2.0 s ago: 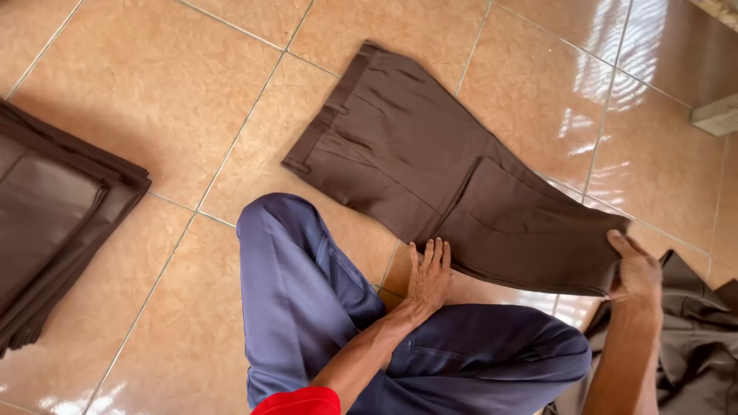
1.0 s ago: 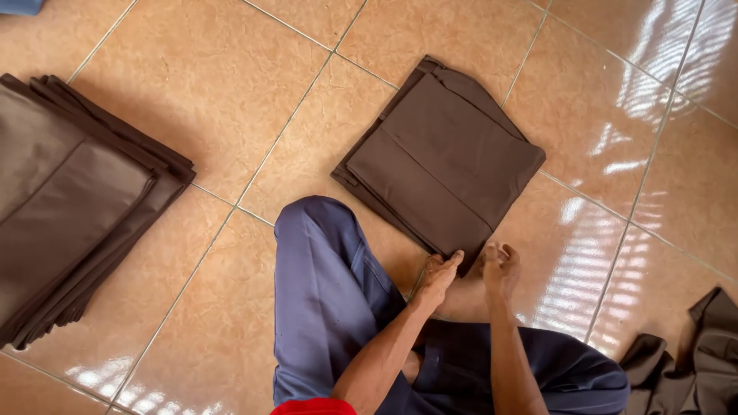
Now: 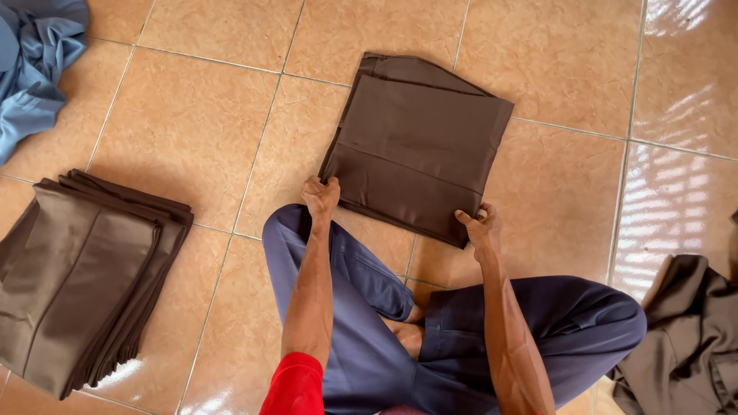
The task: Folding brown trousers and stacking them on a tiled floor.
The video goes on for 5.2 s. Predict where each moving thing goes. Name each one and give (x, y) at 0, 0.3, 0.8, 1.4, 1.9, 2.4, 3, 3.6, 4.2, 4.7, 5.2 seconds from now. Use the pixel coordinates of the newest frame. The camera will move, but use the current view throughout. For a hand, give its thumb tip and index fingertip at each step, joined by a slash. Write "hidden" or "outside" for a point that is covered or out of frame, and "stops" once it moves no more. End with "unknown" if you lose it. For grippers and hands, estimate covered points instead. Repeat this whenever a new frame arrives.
brown trousers: (415, 145) (415, 146) (421, 147) (438, 122) (438, 122) (438, 122) (438, 122) (436, 156) (451, 208) (382, 335) (273, 414)
left hand: (327, 181)/(324, 183) (326, 184)/(322, 183) (332, 175)/(330, 171) (465, 210)/(451, 183) (470, 202)/(454, 178) (469, 207)/(451, 180) (476, 206)/(459, 179) (363, 173)/(342, 167) (396, 234)/(401, 235) (309, 386)/(316, 399) outside
right hand: (457, 210)/(473, 204) (455, 213)/(473, 207) (450, 222)/(471, 215) (470, 167)/(491, 151) (502, 115)/(525, 102) (515, 75)/(538, 61) (525, 166)/(536, 157) (463, 228)/(481, 229) (555, 236)/(549, 238) unknown

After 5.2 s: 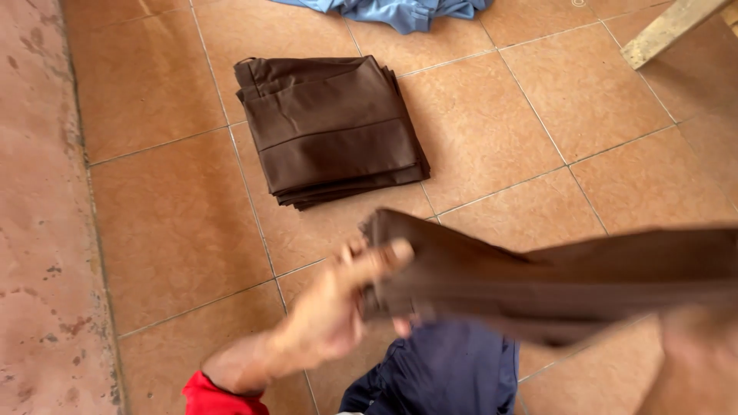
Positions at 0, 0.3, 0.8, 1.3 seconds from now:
brown trousers: (553, 286) (409, 87) (340, 100) (342, 80)
left hand: (394, 251)/(407, 251) (234, 110)/(252, 110) (287, 158)/(285, 165) (301, 136)/(273, 115)

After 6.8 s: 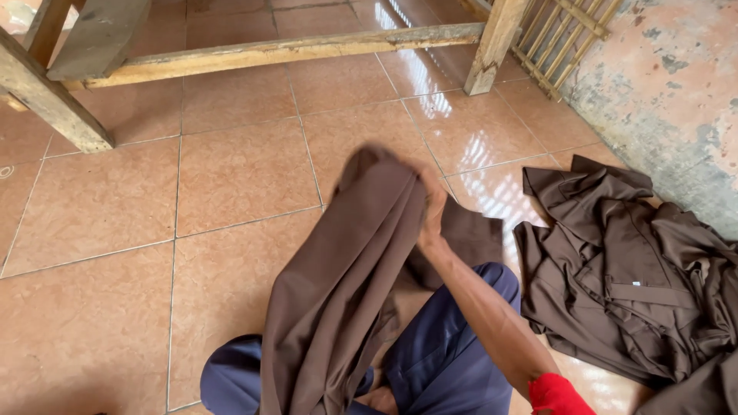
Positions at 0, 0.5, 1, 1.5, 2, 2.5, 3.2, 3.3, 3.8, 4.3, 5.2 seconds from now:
brown trousers: (352, 265) (343, 276) (353, 268) (353, 266) (353, 262) (347, 270) (347, 267) (346, 268) (359, 274) (352, 262) (338, 274)
right hand: (396, 190)/(396, 168) (412, 302)/(414, 287) (430, 318)/(428, 300) (443, 320)/(453, 284) (422, 347)/(401, 319) (429, 333)/(423, 308) (457, 305)/(461, 288) (458, 306)/(462, 290) (456, 315)/(459, 295) (433, 327)/(439, 294) (357, 402)/(363, 374)

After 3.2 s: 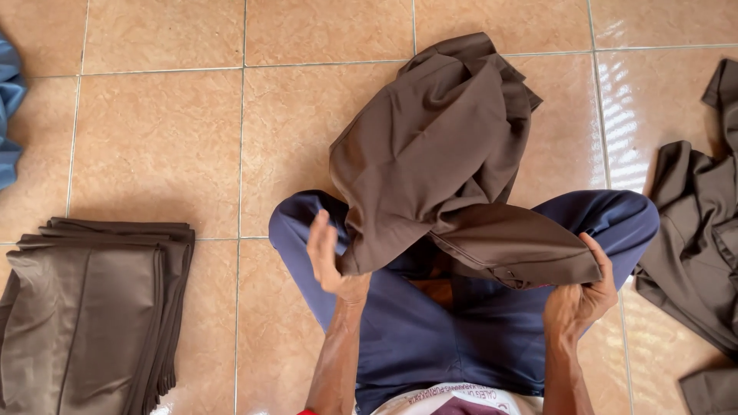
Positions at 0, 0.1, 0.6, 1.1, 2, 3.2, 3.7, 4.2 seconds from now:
brown trousers: (444, 167) (442, 166) (453, 175) (456, 168) (430, 171) (394, 171) (380, 204) (394, 193)
left hand: (366, 231)/(336, 224) (364, 227)/(325, 212) (322, 214)/(303, 196) (391, 274)/(375, 266) (365, 289)/(350, 267) (247, 267)/(247, 257) (194, 307)/(180, 299) (186, 312)/(171, 313)
right hand: (565, 255)/(582, 238) (566, 256)/(580, 240) (557, 264)/(572, 244) (525, 275)/(553, 243) (409, 307)/(424, 287) (376, 216)/(373, 206) (408, 248)/(408, 242) (419, 232)/(406, 220)

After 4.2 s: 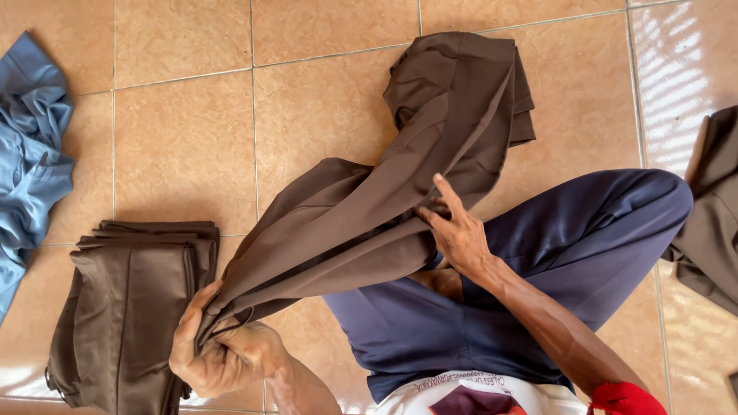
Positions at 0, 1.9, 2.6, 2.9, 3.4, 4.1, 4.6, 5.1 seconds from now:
brown trousers: (404, 184) (349, 261) (364, 129) (389, 135) (405, 7) (412, 122) (415, 120) (349, 117)
left hand: (210, 309)/(195, 311) (83, 360)/(37, 363) outside (116, 60)/(93, 21) (161, 68)/(155, 65) (334, 180)/(323, 161) (424, 152)/(433, 128) (279, 156)/(278, 120)
right hand: (435, 221)/(420, 211) (466, 303)/(484, 299) outside (671, 88)/(689, 85) (693, 69)/(681, 68) (493, 171)/(489, 169) (504, 168)/(509, 157) (556, 151)/(543, 138)

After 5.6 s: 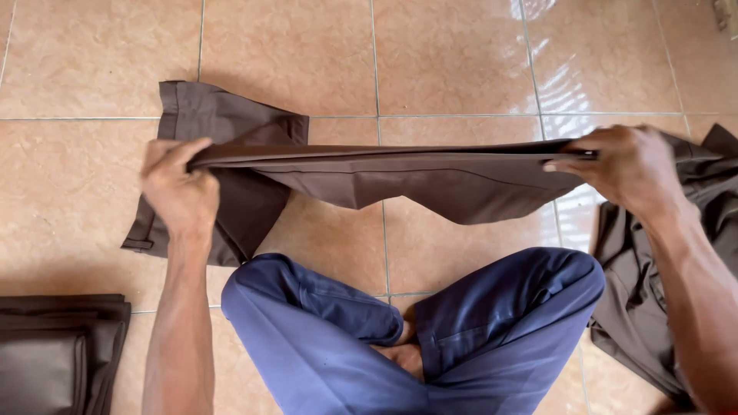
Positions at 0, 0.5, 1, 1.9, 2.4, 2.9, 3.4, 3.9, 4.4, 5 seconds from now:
brown trousers: (323, 173) (356, 119) (349, 179) (351, 174) (350, 176) (357, 178) (355, 181) (351, 178) (358, 171) (388, 176)
left hand: (196, 179)/(212, 143) (234, 145)/(237, 134) (301, 230)/(305, 217) (326, 220)/(325, 220) (330, 229)/(325, 228) (332, 224)/(325, 228) (351, 219)/(350, 211) (421, 202)/(415, 178) (398, 222)/(386, 200) (413, 244)/(414, 224)
right hand: (553, 165)/(563, 151) (592, 129)/(578, 111) (525, 207)/(526, 205) (520, 197)/(523, 195) (517, 203)/(526, 194) (517, 195)/(526, 194) (523, 190)/(533, 200) (523, 191)/(528, 196) (521, 178)/(534, 187) (576, 168)/(577, 162)

